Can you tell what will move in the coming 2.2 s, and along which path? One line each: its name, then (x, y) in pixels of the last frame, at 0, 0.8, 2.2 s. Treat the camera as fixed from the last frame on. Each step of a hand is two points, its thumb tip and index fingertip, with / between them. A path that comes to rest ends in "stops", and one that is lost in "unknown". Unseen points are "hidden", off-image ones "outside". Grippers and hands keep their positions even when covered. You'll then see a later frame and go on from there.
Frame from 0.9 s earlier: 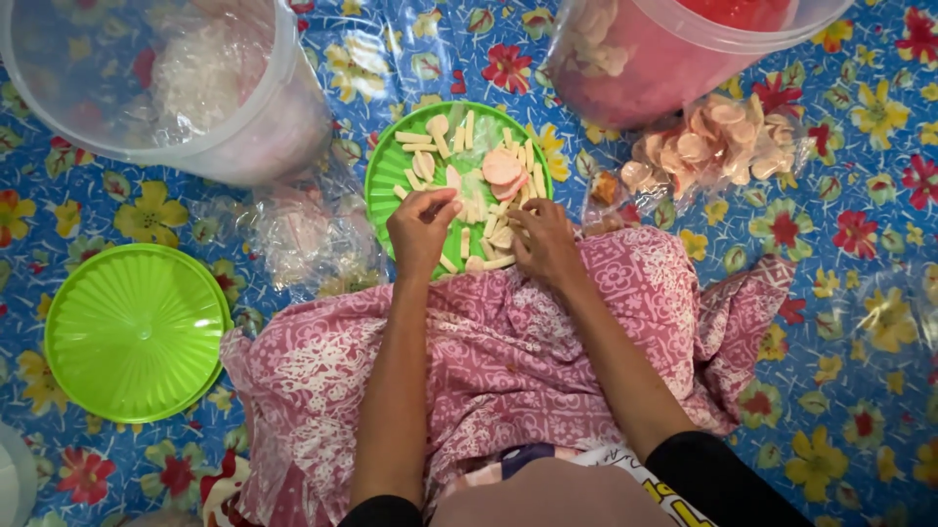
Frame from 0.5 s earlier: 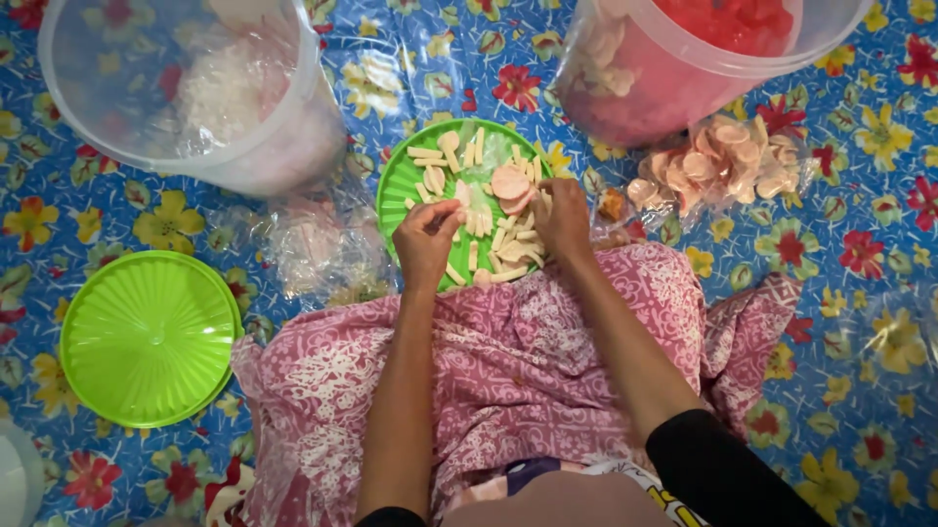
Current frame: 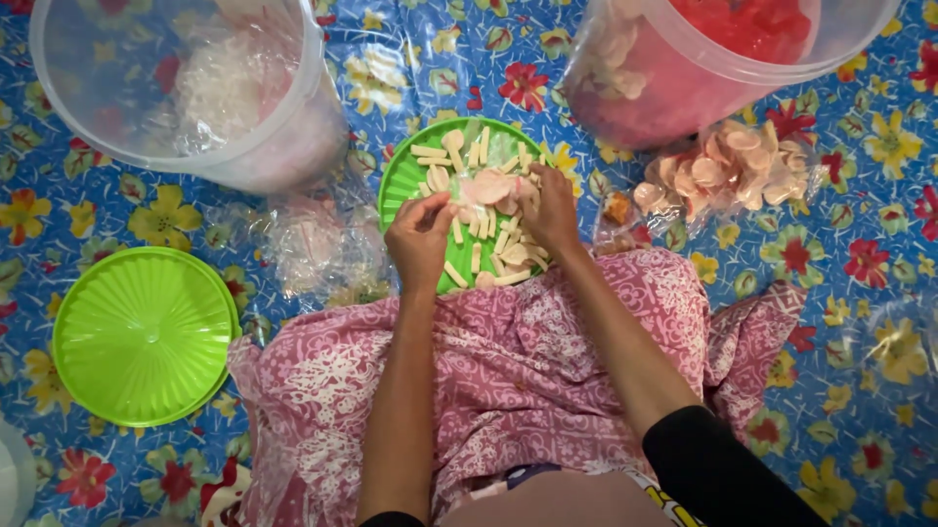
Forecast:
small clear plastic snack bag: (467, 203) (441, 184) (456, 204)
left hand: (456, 208)/(444, 193) (428, 196)/(414, 184) (449, 213)/(439, 197)
right hand: (522, 196)/(532, 167) (477, 225)/(477, 211) (478, 243)/(487, 223)

